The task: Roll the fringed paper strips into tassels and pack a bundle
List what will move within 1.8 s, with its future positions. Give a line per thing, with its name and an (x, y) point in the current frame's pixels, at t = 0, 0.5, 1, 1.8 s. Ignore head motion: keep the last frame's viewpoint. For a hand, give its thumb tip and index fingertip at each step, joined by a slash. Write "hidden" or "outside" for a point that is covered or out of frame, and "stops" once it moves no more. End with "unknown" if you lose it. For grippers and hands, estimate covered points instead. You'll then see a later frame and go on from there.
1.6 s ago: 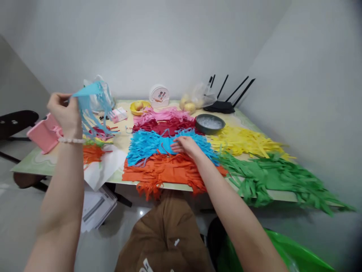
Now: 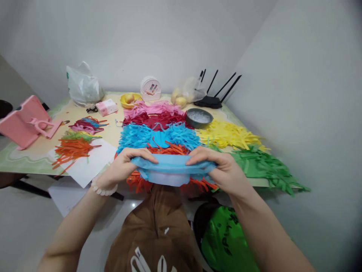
blue fringed paper sheet: (170, 167) (168, 163) (176, 163) (171, 160)
left hand: (148, 163)/(156, 164) (145, 174)/(154, 171) (161, 167)/(151, 172) (150, 157)/(153, 162)
right hand: (199, 166)/(187, 167) (209, 164)/(185, 170) (195, 178)/(174, 152) (189, 161)/(192, 162)

